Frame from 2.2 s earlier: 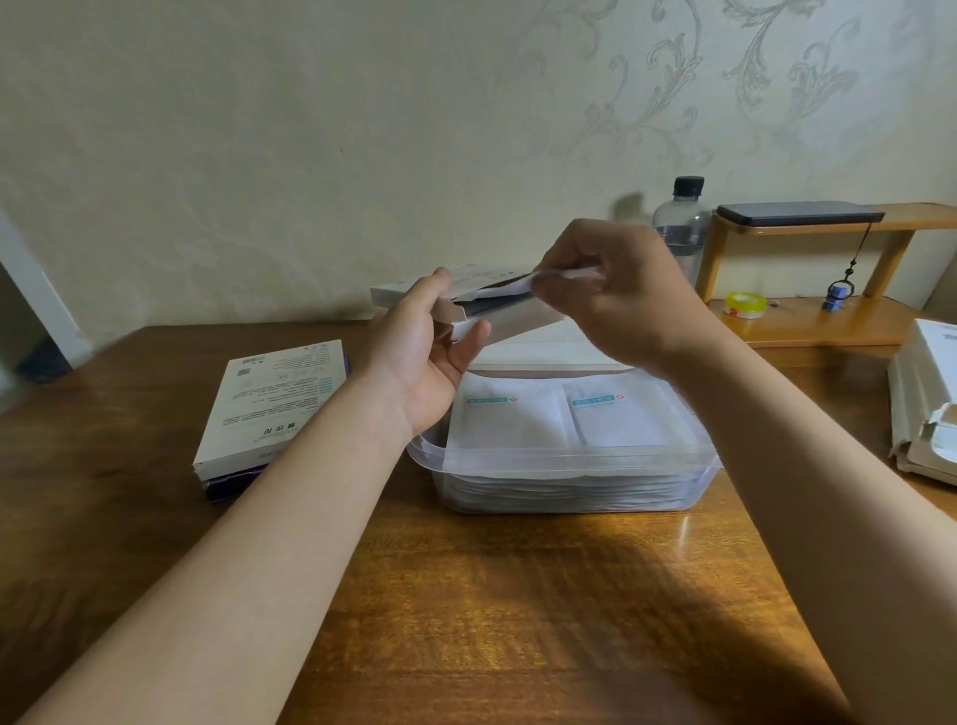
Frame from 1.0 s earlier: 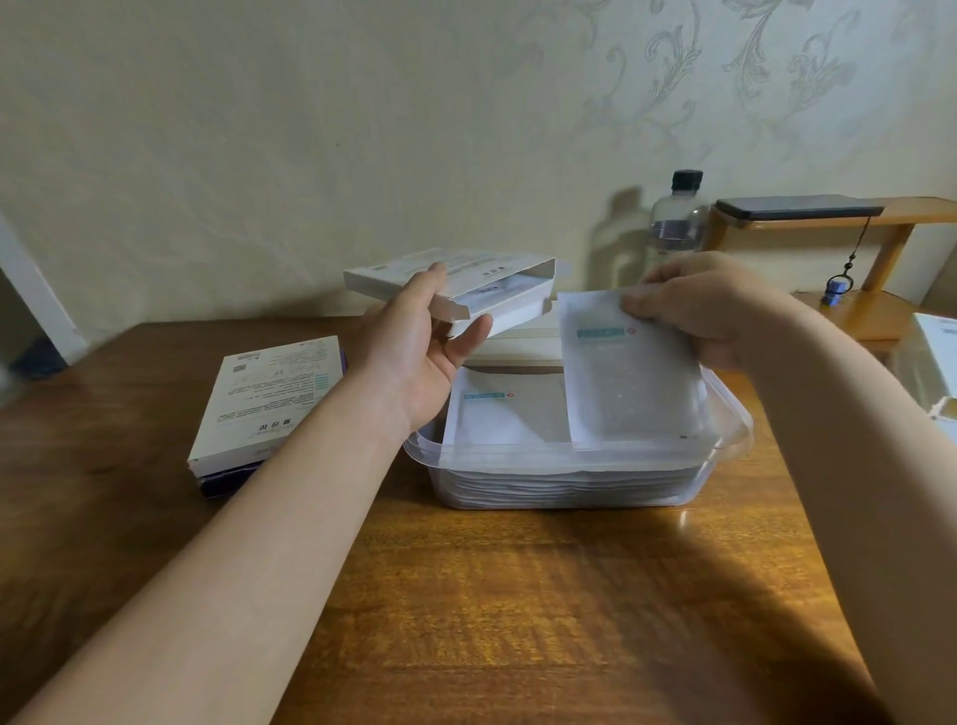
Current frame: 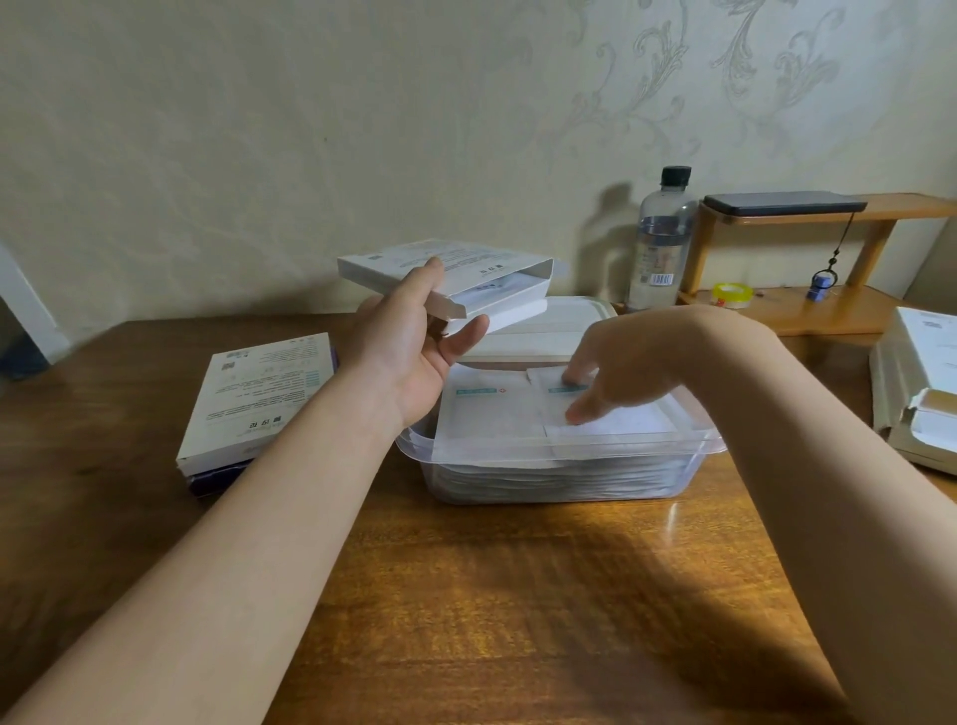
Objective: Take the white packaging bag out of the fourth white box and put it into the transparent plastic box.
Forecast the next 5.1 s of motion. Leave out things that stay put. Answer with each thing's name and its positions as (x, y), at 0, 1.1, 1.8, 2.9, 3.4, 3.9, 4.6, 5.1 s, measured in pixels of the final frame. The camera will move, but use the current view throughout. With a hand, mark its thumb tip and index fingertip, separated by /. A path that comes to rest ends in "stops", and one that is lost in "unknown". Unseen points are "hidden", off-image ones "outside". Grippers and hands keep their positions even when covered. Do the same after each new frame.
white packaging bag: hidden hidden hidden hidden (483, 292) (502, 232) (589, 225) (542, 344)
left hand: (445, 262)/(450, 279) (447, 264)/(451, 270) (446, 262)/(450, 269) (434, 257)/(437, 287) (448, 261)/(450, 281) (434, 261)/(434, 279) stops
right hand: (563, 416)/(574, 390) (574, 450)/(565, 380) (562, 425)/(565, 356) (516, 300)/(497, 273) (511, 294)/(506, 295) (566, 190)/(570, 201) (659, 156)/(654, 180) (554, 267)/(563, 286)

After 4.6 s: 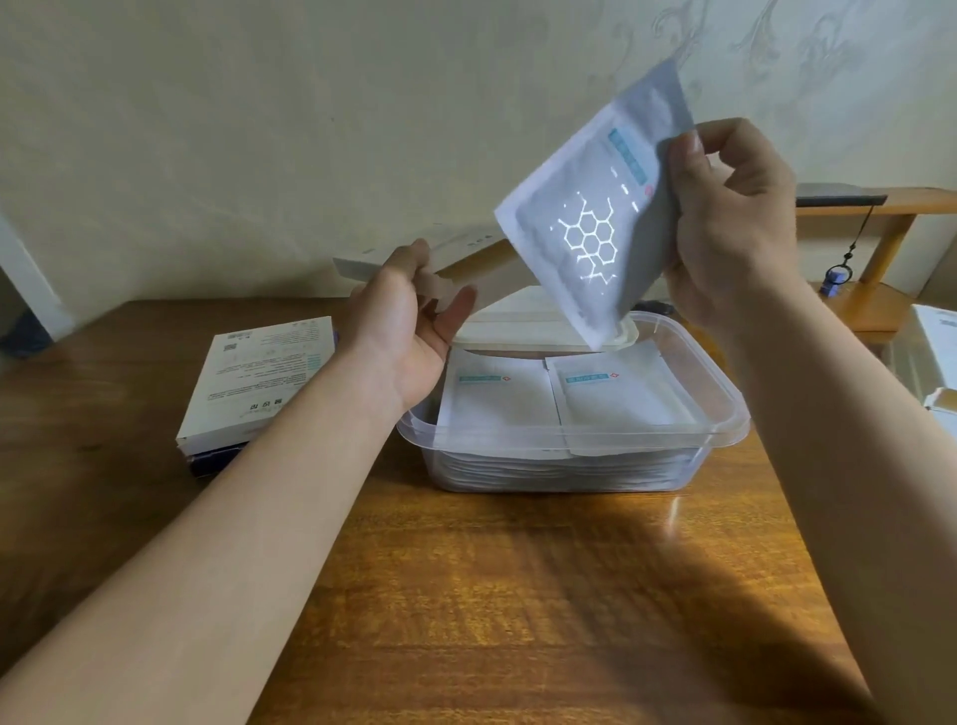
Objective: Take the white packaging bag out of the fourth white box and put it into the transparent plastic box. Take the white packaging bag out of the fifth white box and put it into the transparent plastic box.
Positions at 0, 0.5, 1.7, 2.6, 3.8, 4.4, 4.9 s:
white cardboard box: (441, 259) (439, 253) (430, 253) (437, 251) (697, 231) outside outside
white packaging bag: (601, 209) (548, 330) (506, 401) (501, 401) (512, 404) stops
left hand: (434, 247)/(432, 258) (433, 246)/(432, 264) (426, 248)/(431, 258) (430, 243)/(431, 252) (622, 231)/(639, 245) outside outside
right hand: (676, 139)/(671, 163) (563, 254)/(572, 273) (516, 438)/(496, 361) (478, 419)/(470, 364) (894, 171)/(828, 239) outside outside

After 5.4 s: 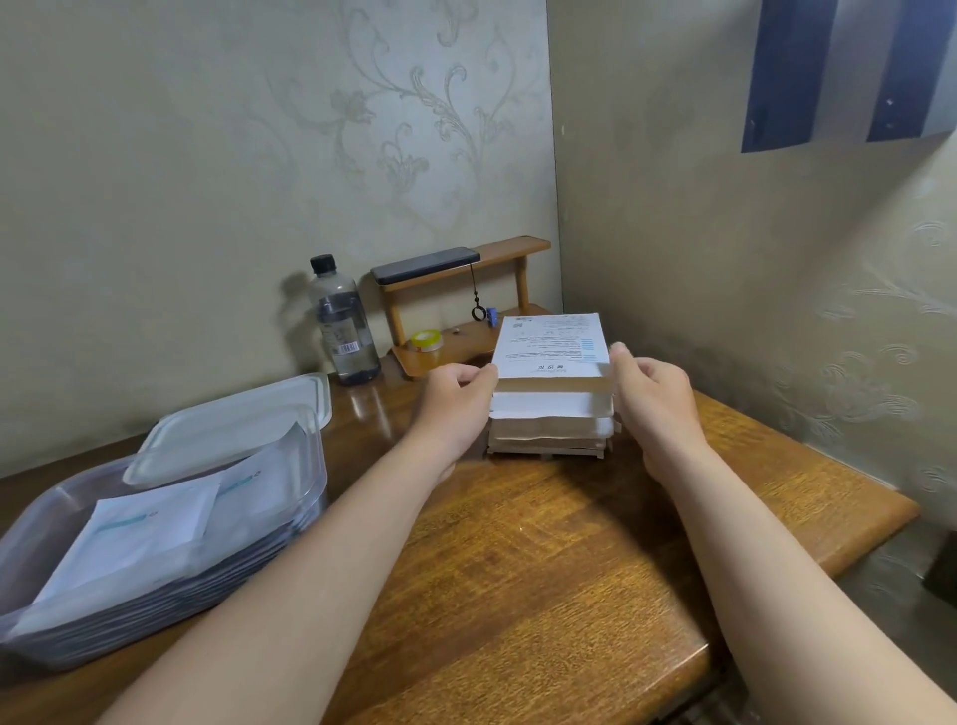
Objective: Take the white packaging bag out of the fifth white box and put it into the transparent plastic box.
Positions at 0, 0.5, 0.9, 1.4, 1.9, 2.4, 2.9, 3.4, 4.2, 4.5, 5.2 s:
white cardboard box: (550, 353) (521, 361) stops
white cardboard box: outside outside outside outside outside outside (61, 422) (150, 405) (149, 412) stops
left hand: (491, 363)/(505, 389) (395, 350)/(396, 340) (76, 430)/(111, 418) outside outside outside (18, 468)/(43, 427) (112, 449)/(120, 407) (117, 458)/(124, 416) stops
right hand: (618, 342)/(609, 385) (525, 301)/(516, 319) (166, 376)/(177, 390) outside outside outside (113, 417)/(96, 393) (178, 442)/(134, 432) (155, 463)/(122, 454) (156, 463)/(134, 435) (162, 461)/(125, 445)

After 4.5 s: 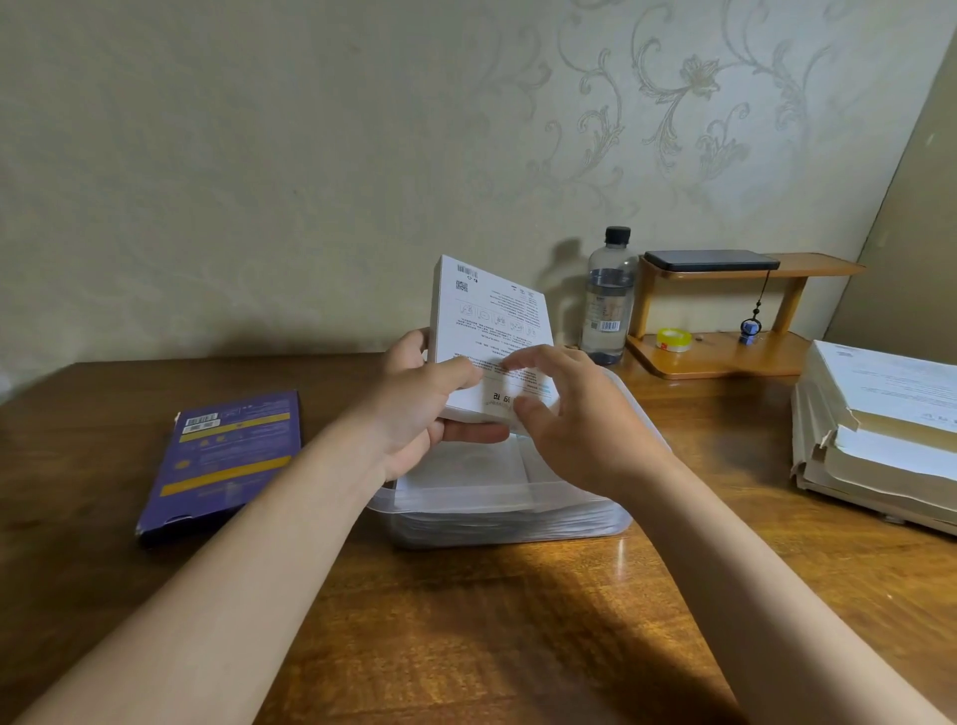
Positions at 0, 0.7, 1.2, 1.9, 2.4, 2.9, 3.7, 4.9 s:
right hand: (517, 389)/(501, 357) (521, 390)/(495, 364) (524, 389)/(497, 367) (523, 393)/(502, 396) (528, 393)/(501, 388) (528, 392)/(498, 387) (527, 392)/(500, 391) (538, 397)/(513, 406)

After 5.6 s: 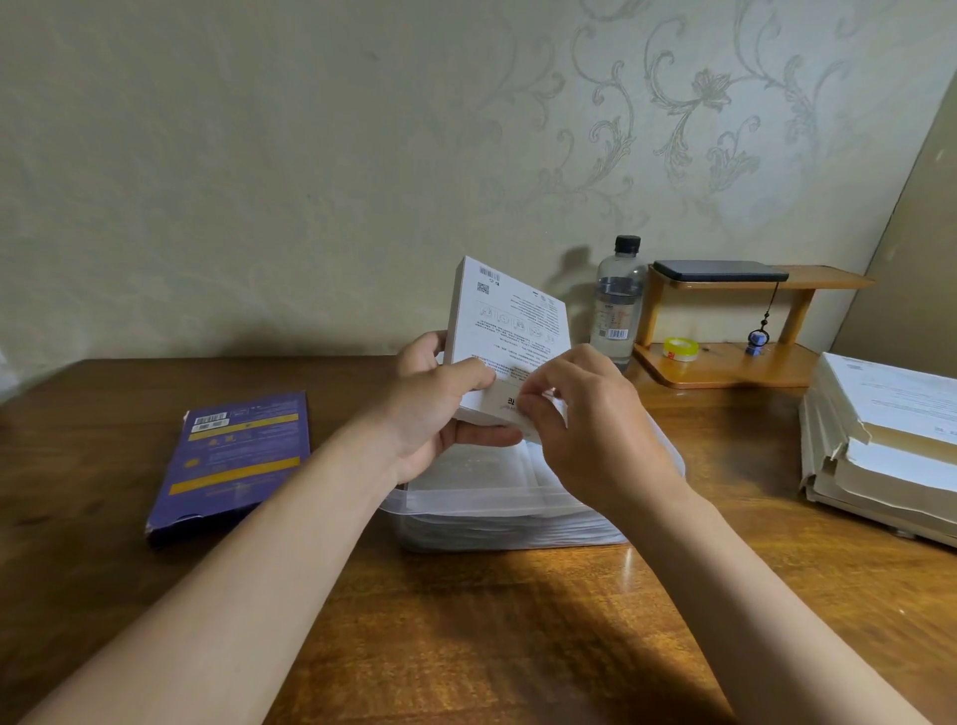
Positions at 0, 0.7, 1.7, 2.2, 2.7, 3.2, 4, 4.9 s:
white cardboard box: (508, 341) (502, 340) (507, 340) (507, 344) (494, 337) (474, 326) (473, 298) (465, 302)
left hand: (495, 376)/(492, 343) (491, 372)/(485, 339) (495, 377)/(490, 345) (496, 379)/(491, 347) (488, 370)/(479, 338) (480, 362)/(465, 331) (483, 346)/(457, 303) (469, 340)/(452, 305)
right hand: (528, 393)/(524, 394) (523, 403)/(514, 385) (524, 394)/(521, 391) (523, 392)/(523, 398) (525, 391)/(524, 396) (527, 390)/(526, 392) (521, 376)/(535, 373) (521, 393)/(537, 377)

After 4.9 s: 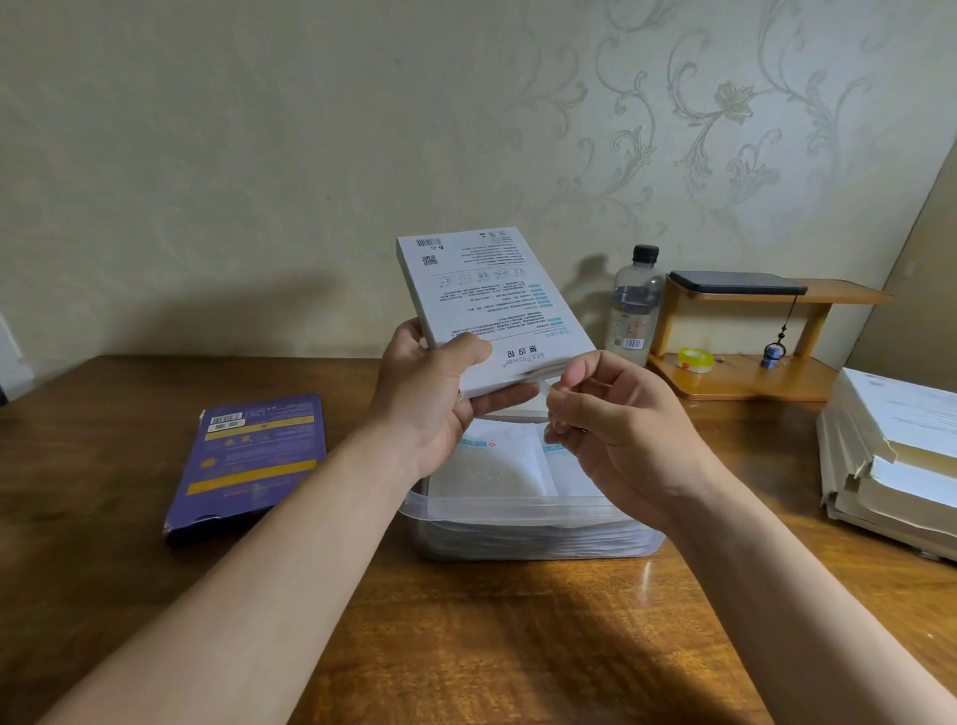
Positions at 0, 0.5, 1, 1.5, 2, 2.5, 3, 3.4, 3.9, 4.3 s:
white cardboard box: (490, 309) (476, 305) (509, 311) (511, 318) (515, 318) (508, 328) (519, 346) (526, 357) stops
left hand: (492, 347)/(475, 311) (479, 344)/(469, 308) (503, 350)/(501, 315) (504, 344)/(503, 315) (509, 345)/(497, 318) (499, 343)/(487, 332) (489, 333)/(508, 344) stops
right hand: (545, 403)/(563, 387) (560, 377)/(569, 384) (570, 372)/(601, 378) (574, 385)/(582, 362) (582, 390)/(590, 363) (574, 360)/(586, 357) (571, 406)/(593, 345) (569, 381)/(613, 365) (611, 374)/(599, 368) (613, 367)/(616, 381)

